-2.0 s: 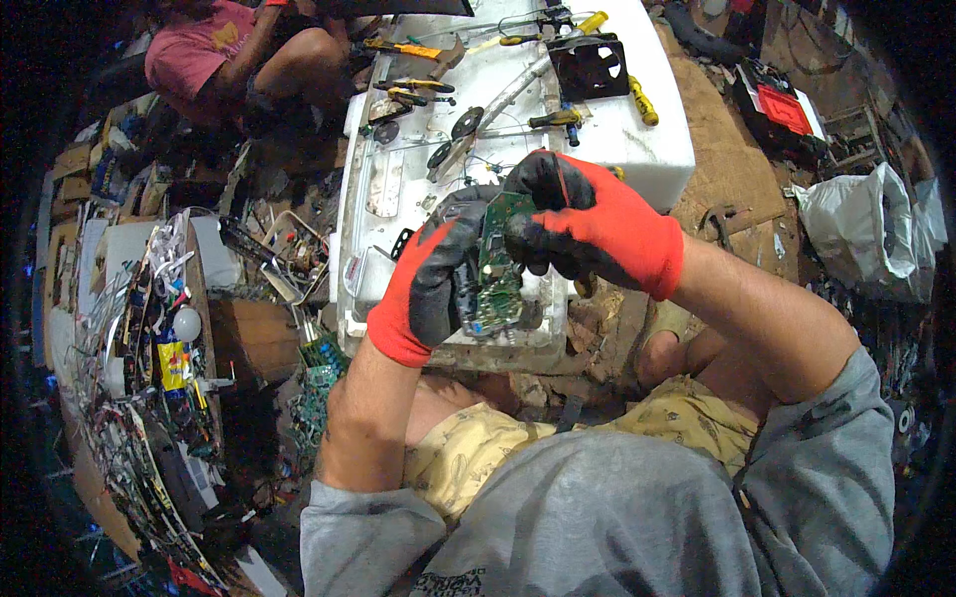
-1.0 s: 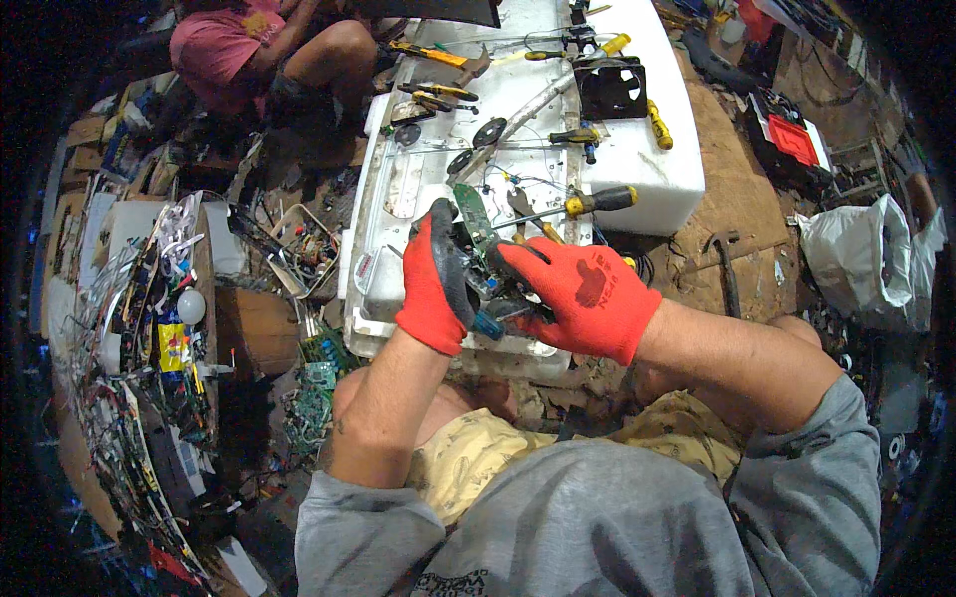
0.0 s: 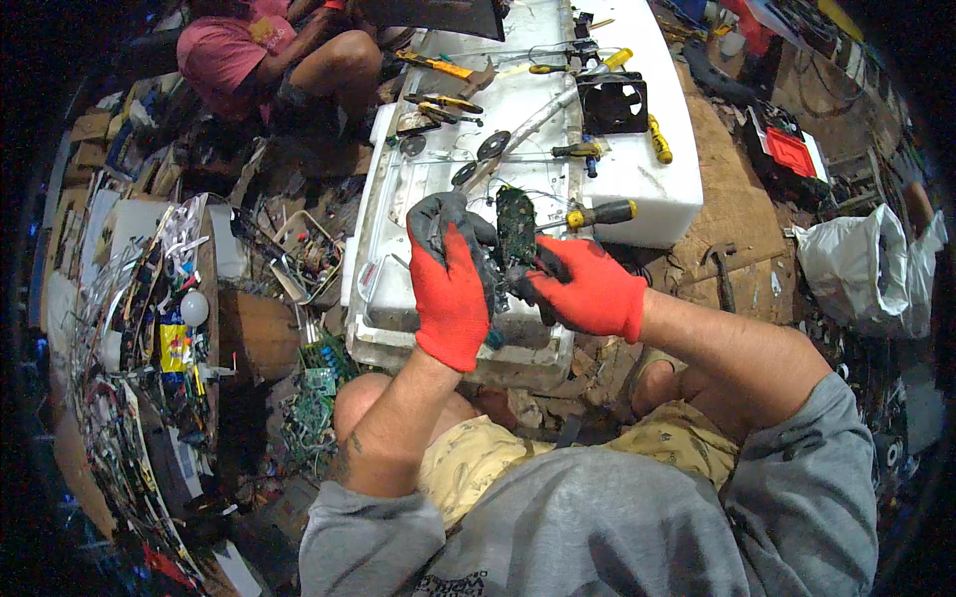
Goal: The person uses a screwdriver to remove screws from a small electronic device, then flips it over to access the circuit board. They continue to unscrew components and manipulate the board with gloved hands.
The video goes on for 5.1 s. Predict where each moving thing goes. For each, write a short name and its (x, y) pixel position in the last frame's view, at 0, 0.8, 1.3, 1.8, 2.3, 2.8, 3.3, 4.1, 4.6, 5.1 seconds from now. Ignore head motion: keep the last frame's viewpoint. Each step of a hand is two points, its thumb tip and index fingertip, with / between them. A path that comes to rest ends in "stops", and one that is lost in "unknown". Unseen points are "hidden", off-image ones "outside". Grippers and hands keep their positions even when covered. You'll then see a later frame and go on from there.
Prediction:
green circuit board: (515, 231) (532, 227) (512, 226) (516, 260) (510, 314) (506, 309) (529, 284) (524, 313) (562, 336) (546, 310)
silver metal device housing: (484, 269) (467, 270) (450, 274) (454, 277) (487, 285) (464, 258) (436, 278) (456, 274) (374, 260) (407, 259)
yellow and black screwdriver: hidden (574, 357) (571, 318) (565, 271) (653, 261) (655, 257) (666, 259) hidden hidden (569, 356)
left hand: (451, 223)/(455, 205) (424, 225)/(437, 211) (396, 233)/(411, 210) (416, 225)/(429, 207) (471, 231)/(481, 214) (472, 225)/(474, 205) (389, 200)/(425, 195) (400, 204)/(444, 198) (311, 208)/(345, 200) (365, 204)/(399, 201)
right hand: (526, 283)/(524, 262) (524, 272)/(515, 278) (524, 261)/(520, 278) (552, 296)/(529, 210) (560, 341)/(544, 283) (556, 326)/(535, 270) (560, 313)/(551, 254) (539, 351)/(511, 293) (553, 364)/(542, 328) (541, 336)/(515, 294)

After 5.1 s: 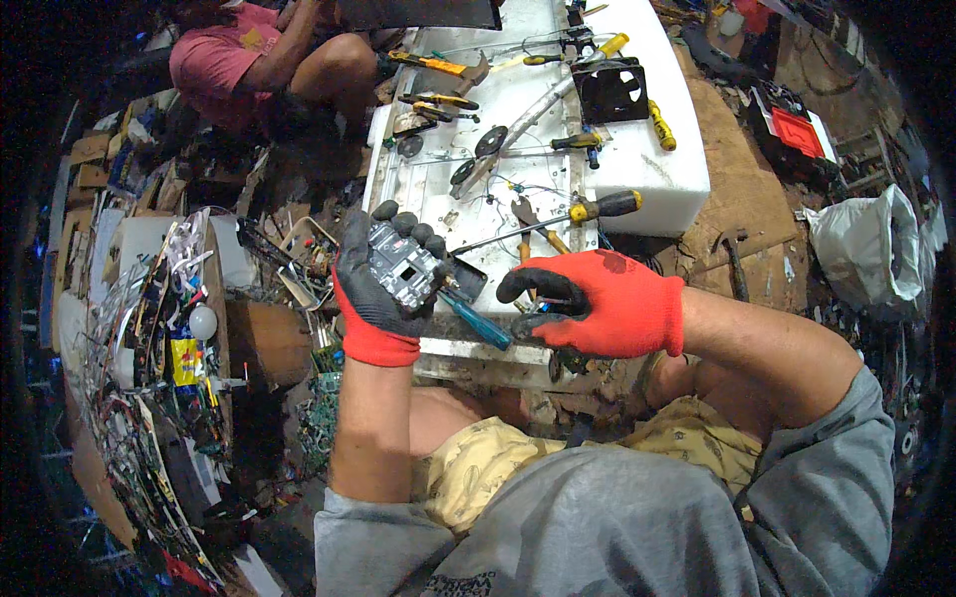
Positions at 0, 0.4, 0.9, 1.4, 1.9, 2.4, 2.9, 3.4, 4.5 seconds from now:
green circuit board: (547, 312) (542, 306) (546, 301) (564, 348) (561, 346) (559, 343) (557, 347) (556, 361) (559, 358)
silver metal device housing: (403, 266) (421, 270) (430, 273) (433, 274) (399, 261) (407, 268) (434, 288) (477, 299) (453, 315)
yellow and black screwdriver: (572, 358) (566, 360) hidden hidden hidden (605, 367) (600, 370) (606, 364) hidden
small metal connector: hidden hidden hidden (505, 310) (513, 318) (521, 326) (523, 304) (524, 281) (513, 296)
left hand: (357, 213)/(391, 207) (360, 214)/(397, 205) (345, 216)/(404, 187) (342, 219)/(413, 189) (304, 231)/(356, 204) (325, 214)/(395, 197) (400, 222)/(435, 205) (512, 315)/(513, 266) (505, 318)/(492, 284)
right hand: (542, 339)/(515, 296) (537, 334)/(514, 299) (534, 328)/(517, 295) (524, 330)/(515, 312) (535, 346)/(530, 316) (543, 250)/(529, 306) (541, 256)/(521, 303) (541, 297)/(529, 313) (545, 317)/(528, 313)

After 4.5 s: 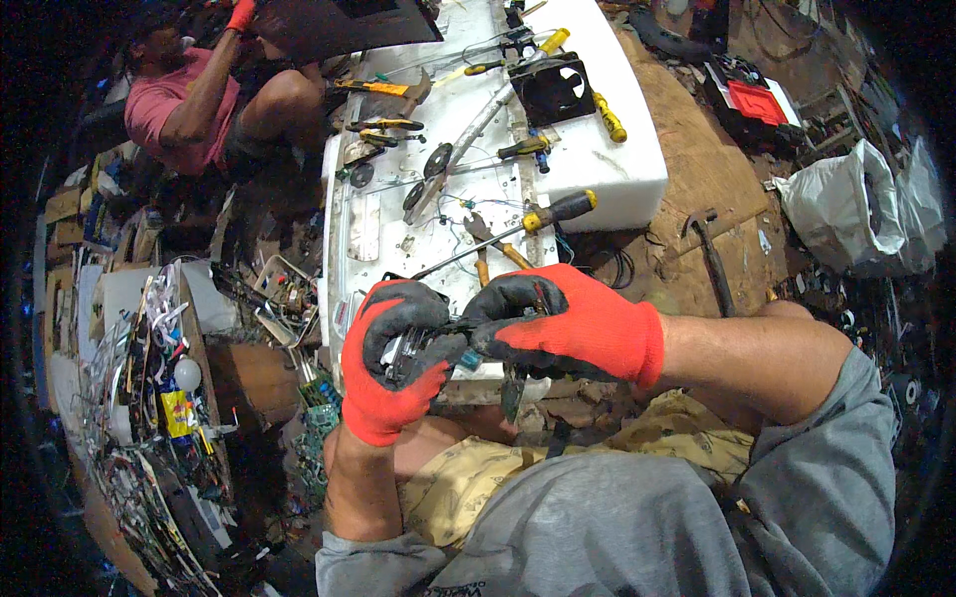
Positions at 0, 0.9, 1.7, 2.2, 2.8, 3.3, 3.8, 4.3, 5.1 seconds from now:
green circuit board: (514, 381) (514, 370) (535, 364) (536, 364) (521, 354) (514, 346) stops
silver metal device housing: (403, 351) (406, 352) (423, 360) (426, 356) (418, 354) (431, 350) stops
small metal connector: (460, 324) (463, 329) (473, 323) (479, 327) (484, 308) stops
left hand: (456, 346)/(435, 316) (450, 352)/(445, 323) (457, 345)/(455, 320) (456, 354)/(459, 324) (454, 352)/(459, 325) (465, 345)/(460, 307) stops
right hand: (493, 343)/(479, 339) (502, 341)/(486, 325) (511, 371)/(488, 337) (508, 327)/(493, 316) (511, 305)/(494, 307) (512, 320)/(497, 310) (505, 337)/(496, 307) (510, 333)/(494, 300) (515, 330)/(496, 301)

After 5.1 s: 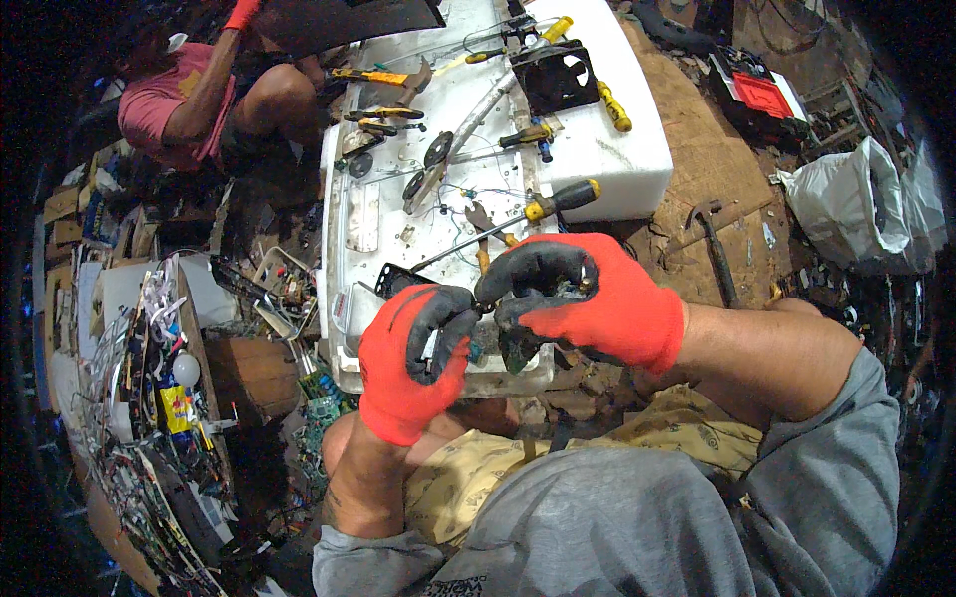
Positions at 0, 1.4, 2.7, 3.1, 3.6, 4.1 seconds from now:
green circuit board: (518, 336) (538, 328) (537, 337) (535, 337) (537, 336) (541, 330)
right hand: (517, 325)/(498, 294) (522, 292)/(496, 281) (517, 313)/(503, 301) (516, 319)/(504, 306) (519, 321)/(510, 298) (515, 334)/(505, 293)

